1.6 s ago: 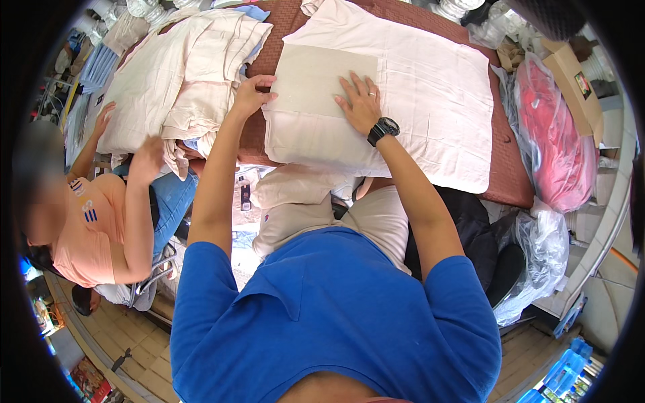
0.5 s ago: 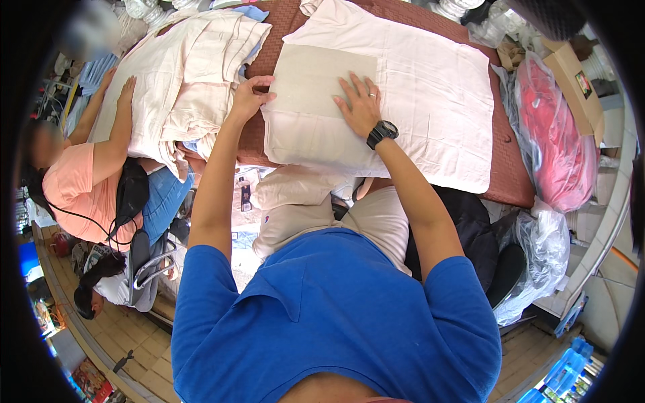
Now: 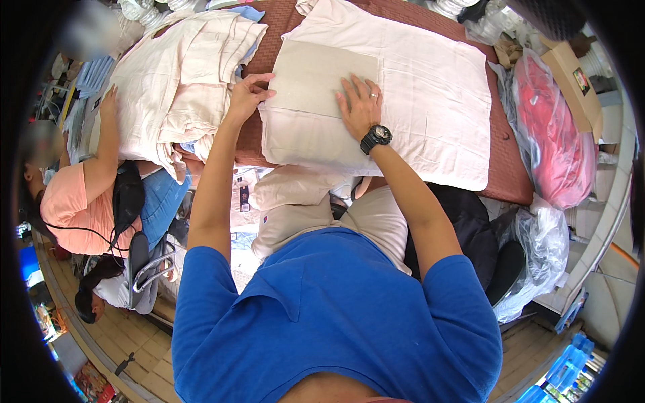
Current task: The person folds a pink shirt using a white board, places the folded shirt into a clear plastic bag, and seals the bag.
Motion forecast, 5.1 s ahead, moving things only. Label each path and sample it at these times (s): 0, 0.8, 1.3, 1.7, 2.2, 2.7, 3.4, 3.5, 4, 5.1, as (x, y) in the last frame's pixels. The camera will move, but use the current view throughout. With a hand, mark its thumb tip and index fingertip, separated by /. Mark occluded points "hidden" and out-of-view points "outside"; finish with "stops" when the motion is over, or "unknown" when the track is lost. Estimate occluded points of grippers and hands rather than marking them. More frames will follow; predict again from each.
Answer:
pale pink shirt: (388, 99) (388, 99) (388, 99) (387, 104) (383, 111) (399, 82) (393, 83) (401, 84) (394, 83) (384, 81)
off-white folding board: (324, 79) (328, 81) (299, 55) stops
left hand: (275, 93)/(274, 75) (290, 92)/(296, 73) (309, 108)/(317, 90) (307, 107)/(317, 90) (313, 106)/(309, 101) (310, 74)/(308, 82) (300, 91)/(301, 77) (303, 90)/(304, 77) (298, 94)/(300, 80) (269, 106)/(262, 104)
right hand: (341, 95)/(346, 80) (342, 97)/(347, 82) (316, 179)/(322, 171) (320, 182)/(319, 177) (318, 183)/(309, 181) (353, 66)/(361, 56) (485, 171)/(485, 165) (503, 147)/(501, 145) (488, 135)/(495, 126) (341, 104)/(338, 88)

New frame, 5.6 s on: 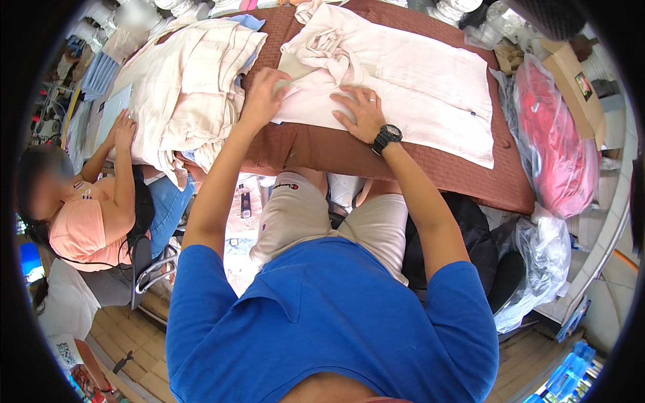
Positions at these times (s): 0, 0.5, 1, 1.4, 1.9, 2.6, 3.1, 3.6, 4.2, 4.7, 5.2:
pale pink shirt: (388, 86) (384, 83) (384, 79) (381, 80) (389, 87) (376, 82) (373, 79) (378, 101) (393, 102) stops
left hand: (282, 87)/(283, 78) (287, 85)/(289, 76) (290, 86)/(294, 80) (289, 88)/(292, 82) (280, 92)/(295, 84) (300, 90)/(300, 72) (298, 87)/(300, 73) (295, 90)/(296, 73) (289, 90)/(291, 73) stops
right hand: (337, 114)/(335, 97) (346, 82)/(353, 71) (339, 22)/(346, 13) (445, 70)/(445, 54) (440, 125)/(440, 110) (350, 24)/(360, 12) (345, 21)/(348, 14) (435, 67)/(426, 60) (496, 127)/(497, 118) (488, 128)/(492, 127) (492, 125)/(496, 123)

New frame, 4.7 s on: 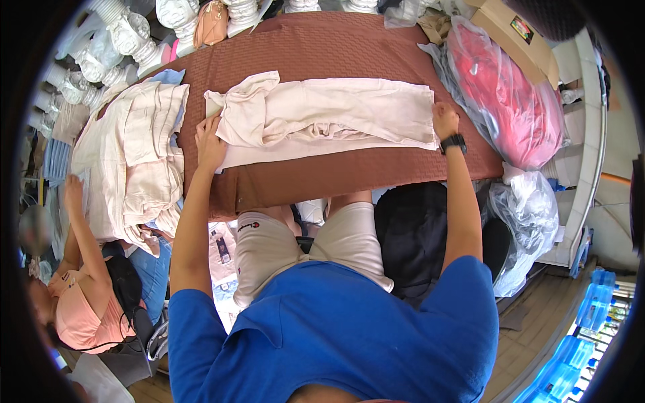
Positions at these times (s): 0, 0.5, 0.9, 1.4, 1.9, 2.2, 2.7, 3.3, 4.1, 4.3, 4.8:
pale pink shirt: (324, 117) (329, 116) (325, 116) (323, 116) (320, 117) (311, 117) (308, 117) (305, 118) (308, 121) (305, 120) (311, 122)
left hand: (225, 133)/(223, 114) (224, 134)/(223, 113) (223, 134)/(223, 115) (223, 132)/(223, 114) (221, 135)/(225, 115) (225, 131)/(221, 115) (212, 104)/(211, 94) (202, 97)/(201, 93) (219, 100)/(215, 98) (225, 117)/(229, 112) (234, 119)/(248, 128)
right hand: (434, 107)/(438, 104) (438, 103)/(442, 99) (436, 131)/(441, 133) (416, 99)/(421, 96) (253, 94)/(272, 80) (241, 134)/(238, 133) (307, 84)/(303, 77) (301, 100)/(305, 84) (299, 102)/(305, 83) (303, 102)/(307, 82) (234, 203)/(219, 190)

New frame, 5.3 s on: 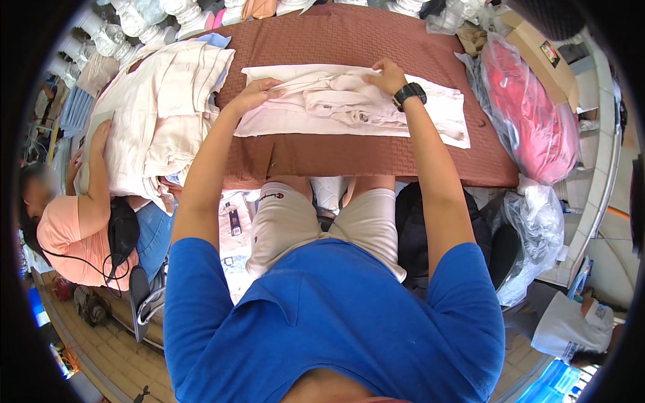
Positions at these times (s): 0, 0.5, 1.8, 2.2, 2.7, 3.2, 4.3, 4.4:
pale pink shirt: (353, 103) (351, 101) (367, 107) (366, 102) (346, 101) (343, 102) (348, 101) (341, 101)
left hand: (283, 86)/(285, 86) (284, 90)/(280, 87) (421, 144)/(431, 130) (437, 133)/(434, 116) (403, 112)/(402, 87) (427, 137)/(422, 111) (399, 105)/(403, 107) (346, 100)/(350, 108)
right hand: (361, 73)/(375, 66) (373, 78)/(382, 71) (456, 128)/(468, 126) (452, 110)/(459, 105) (429, 110)/(432, 103) (423, 120)/(425, 118) (397, 48)/(403, 36) (345, 45)/(351, 30)

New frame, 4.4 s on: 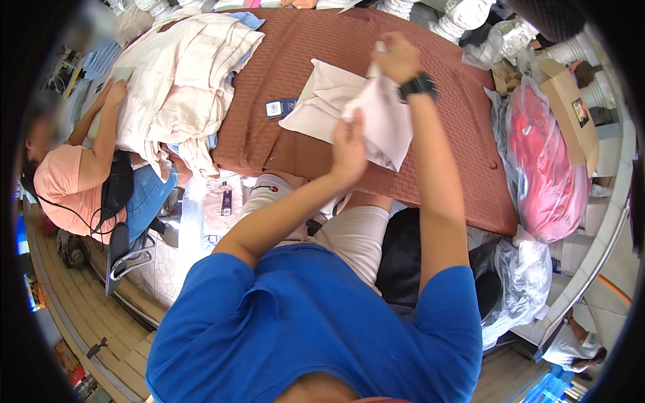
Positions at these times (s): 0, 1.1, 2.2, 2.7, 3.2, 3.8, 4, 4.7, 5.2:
pale pink shirt: (358, 111) (352, 112) (354, 113) (387, 129) (395, 136) (397, 137) (393, 135) (389, 132) (382, 126)
left hand: (362, 111)/(365, 120) (310, 119)/(301, 112) (347, 81)/(341, 75) (469, 208)/(477, 198) (425, 174)/(436, 161) (440, 191)/(456, 185) (436, 184)/(442, 184) (447, 176)/(456, 163) (463, 131)/(457, 146)
right hand: (377, 54)/(386, 40) (328, 63)/(330, 63) (379, 65)/(370, 80) (475, 146)/(465, 143) (470, 158)/(484, 154) (469, 172)/(481, 161) (458, 166)/(467, 153) (461, 168)/(471, 173) (452, 146)/(453, 135)

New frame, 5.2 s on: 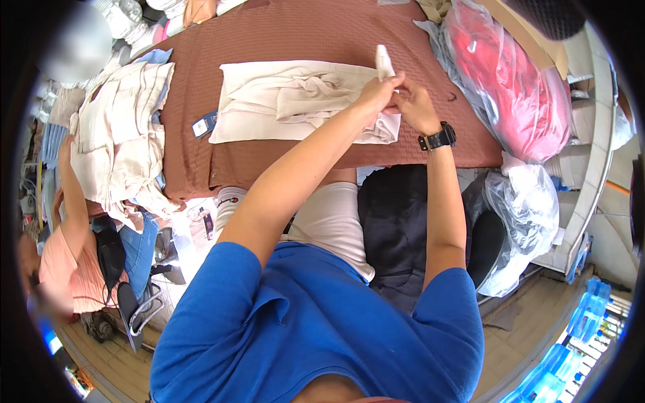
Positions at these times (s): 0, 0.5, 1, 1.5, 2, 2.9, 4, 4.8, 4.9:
pale pink shirt: (310, 101) (290, 96) (271, 96) (268, 100) (274, 99) (270, 98) (283, 100) stops
left hand: (400, 73)/(401, 91) (285, 58)/(296, 60) (240, 86)/(245, 82) (234, 107)/(230, 85) (231, 121)/(216, 114) (223, 121)/(216, 122) (249, 126)/(246, 110) (260, 99)/(245, 75) (258, 99)/(247, 72)
right hand: (392, 92)/(391, 81) (381, 73)/(375, 71) (327, 85)/(332, 74) (286, 90)/(295, 67) (245, 66)/(244, 58) (233, 55)/(238, 50) (320, 118)/(311, 104) (307, 114)/(304, 105) (309, 120)/(305, 109)

